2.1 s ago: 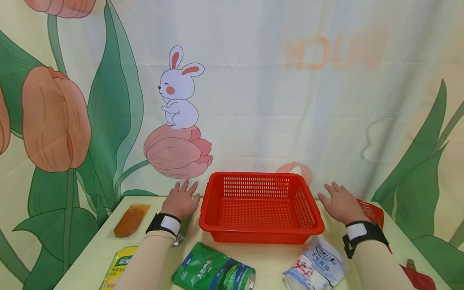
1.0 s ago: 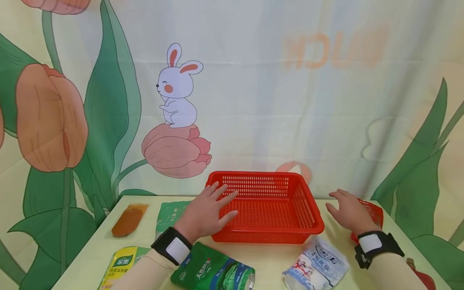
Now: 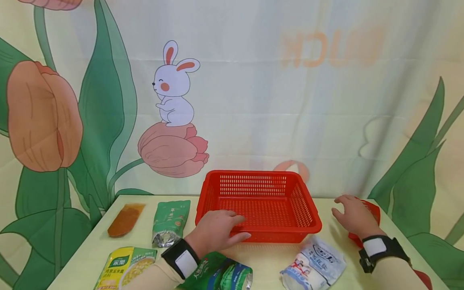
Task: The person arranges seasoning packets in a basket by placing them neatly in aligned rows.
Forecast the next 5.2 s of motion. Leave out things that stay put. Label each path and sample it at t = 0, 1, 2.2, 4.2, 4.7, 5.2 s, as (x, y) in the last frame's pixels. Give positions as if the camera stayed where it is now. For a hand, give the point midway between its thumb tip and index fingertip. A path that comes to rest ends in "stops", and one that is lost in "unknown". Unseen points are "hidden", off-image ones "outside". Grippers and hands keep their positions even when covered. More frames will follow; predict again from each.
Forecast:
left hand: (241, 219) (237, 224) (238, 224) (235, 225) stops

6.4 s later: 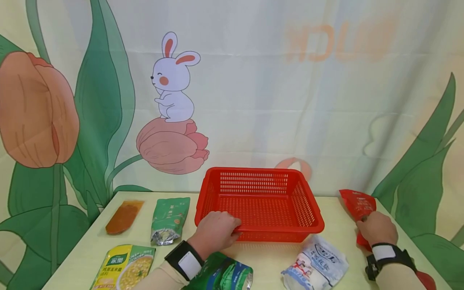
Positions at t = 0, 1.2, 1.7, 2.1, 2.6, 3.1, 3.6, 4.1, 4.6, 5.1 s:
red dried chili pouch: (362, 213) (355, 199) (348, 194) (336, 191) (328, 190) (318, 191) (310, 195) (299, 201) (289, 207) (278, 209)
right hand: (344, 218) (338, 203) (333, 199) (323, 197) (317, 197) (309, 199) (303, 202) (294, 209) (286, 213) (276, 216)

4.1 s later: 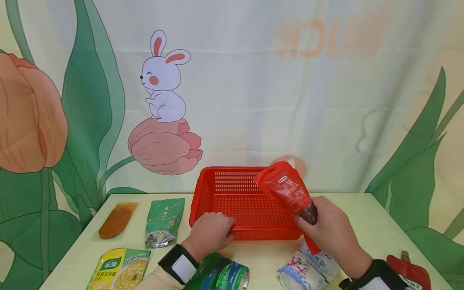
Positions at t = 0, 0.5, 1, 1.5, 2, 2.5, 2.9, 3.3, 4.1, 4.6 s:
red dried chili pouch: (294, 199) (283, 206) (273, 208) (268, 208) (268, 208) (264, 210) (261, 212) (259, 212) (257, 215) (270, 232)
left hand: (229, 224) (229, 224) (229, 223) (253, 212) (260, 203) (264, 200) (263, 201) (260, 201) (255, 199) (266, 213)
right hand: (289, 207) (281, 212) (271, 215) (268, 215) (268, 216) (265, 219) (263, 221) (262, 220) (265, 211) (268, 199)

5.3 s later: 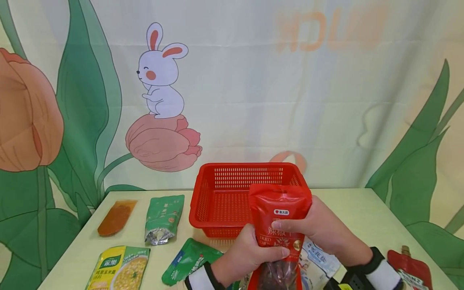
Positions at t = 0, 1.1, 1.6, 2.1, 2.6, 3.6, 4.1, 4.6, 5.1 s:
red dried chili pouch: (278, 237) (280, 231) (284, 222) (294, 199) (299, 186) (296, 168) (293, 171) (292, 176) (290, 176)
left hand: (275, 217) (274, 219) (266, 218) (248, 213) (231, 219) (224, 218) stops
right hand: (265, 198) (266, 190) (270, 177) (284, 163) (292, 153) (295, 146) (291, 152) (285, 157) (282, 159)

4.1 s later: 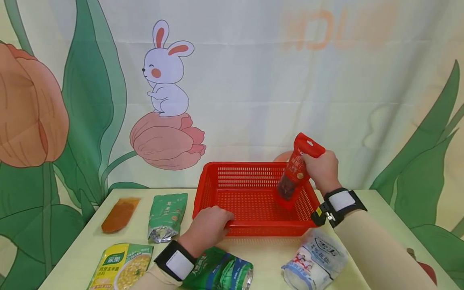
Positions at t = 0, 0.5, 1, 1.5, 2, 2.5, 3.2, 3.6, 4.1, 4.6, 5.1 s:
red dried chili pouch: (297, 171) (296, 176) (295, 177) (292, 181) stops
right hand: (295, 152) (289, 157) (286, 159) (282, 162) (278, 167) (279, 168) (285, 162) (289, 164) (281, 185) (271, 213) (276, 254)

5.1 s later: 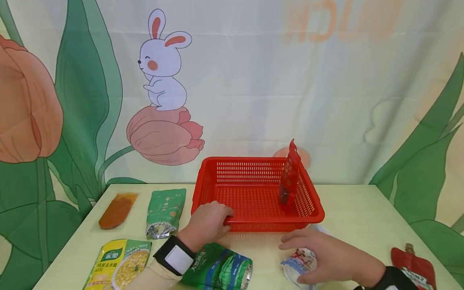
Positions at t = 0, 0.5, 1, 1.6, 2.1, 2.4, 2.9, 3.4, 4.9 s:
white and blue salt pouch: (309, 261) (309, 261) (314, 259) (314, 258) (313, 259) (314, 258) (315, 258) (314, 258) (322, 257)
right hand: (275, 251) (284, 260) (281, 259) (284, 260) (286, 259) (287, 259) (287, 257) (286, 255) (291, 253)

